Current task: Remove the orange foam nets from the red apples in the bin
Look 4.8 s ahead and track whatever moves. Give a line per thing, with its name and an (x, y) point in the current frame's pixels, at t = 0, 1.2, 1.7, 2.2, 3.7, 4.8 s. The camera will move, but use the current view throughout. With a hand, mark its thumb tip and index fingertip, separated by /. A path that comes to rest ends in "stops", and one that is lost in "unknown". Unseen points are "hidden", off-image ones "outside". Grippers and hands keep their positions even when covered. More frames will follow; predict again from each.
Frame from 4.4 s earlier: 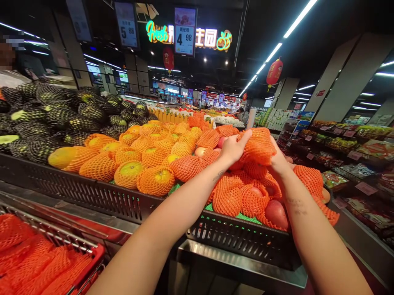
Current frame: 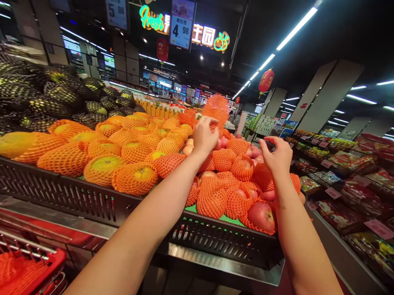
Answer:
orange foam net: (216, 111) (254, 148) (255, 149) (246, 147) (255, 139) (253, 134)
yellowish-red apple: (188, 150) hidden (184, 148) (185, 146) (248, 161) (242, 151)
right hand: (260, 140)/(262, 138) (246, 149)/(256, 144) (264, 144)/(269, 148) (245, 149)/(250, 146) (277, 133)/(253, 147) (265, 139)/(259, 135)

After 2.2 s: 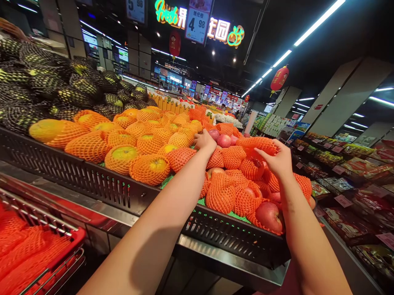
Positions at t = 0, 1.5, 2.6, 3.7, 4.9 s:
orange foam net: (259, 147) (269, 139) (267, 134) (252, 131) (265, 141)
yellowish-red apple: (197, 142) (262, 160) (257, 150) (246, 140) (263, 153)
left hand: (213, 139)/(207, 134) (262, 176)/(262, 154) (256, 167)/(259, 141) (247, 144)/(243, 123) (243, 138)/(240, 140)
right hand: (258, 149)/(262, 146) (295, 134)/(266, 147) (280, 139)/(273, 135) (260, 142)/(266, 144) (279, 134)/(261, 136)

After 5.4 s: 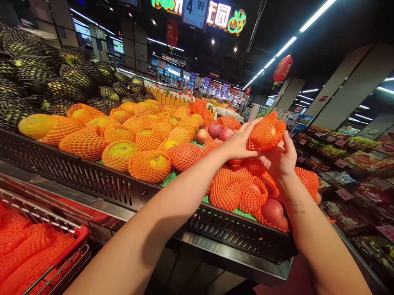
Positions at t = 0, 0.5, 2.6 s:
orange foam net: (267, 133) (222, 109) hidden
yellowish-red apple: (267, 135) (222, 111) hidden
left hand: (258, 153)/(266, 120) (228, 124)/(210, 102) (52, 260)/(46, 244)
right hand: (285, 128)/(260, 125) (264, 138)/(282, 122) (255, 152)/(254, 148)

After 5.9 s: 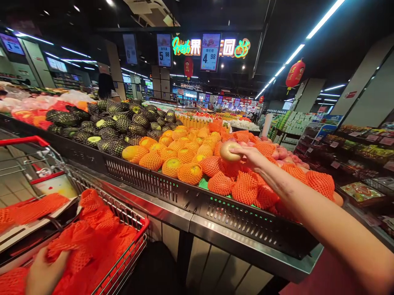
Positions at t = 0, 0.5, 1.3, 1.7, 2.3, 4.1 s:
bunch of orange foam nets: hidden hidden (227, 124) (226, 134) (223, 139) (223, 139)
pale yellow apple: (230, 151) (228, 159) (270, 147) (272, 148) (275, 150) (250, 171)
orange foam net: hidden hidden hidden hidden (241, 131) (269, 153)
right hand: (230, 150)/(234, 148) (226, 154)/(231, 154) (277, 143)/(270, 146) unknown

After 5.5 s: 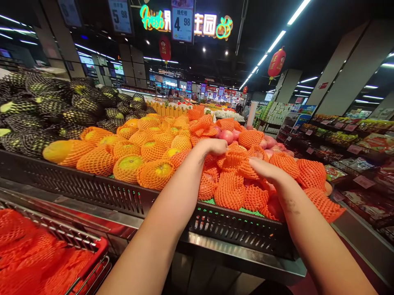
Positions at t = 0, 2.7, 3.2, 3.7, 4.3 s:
pale yellow apple: (237, 162) (258, 144) (250, 139) (249, 146) (255, 139)
orange foam net: (238, 160) (260, 138) (250, 134) (249, 144) (254, 140)

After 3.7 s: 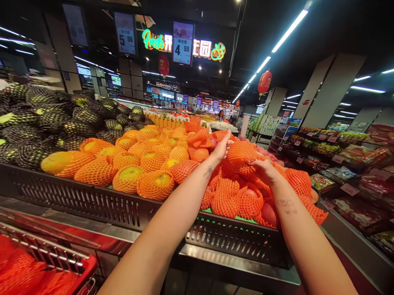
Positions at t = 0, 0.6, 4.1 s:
pale yellow apple: (242, 157) (247, 151) (259, 148)
orange foam net: (242, 156) (246, 152) (259, 146)
right hand: (245, 162)/(248, 158) (249, 154)/(247, 142) (259, 143)/(258, 143)

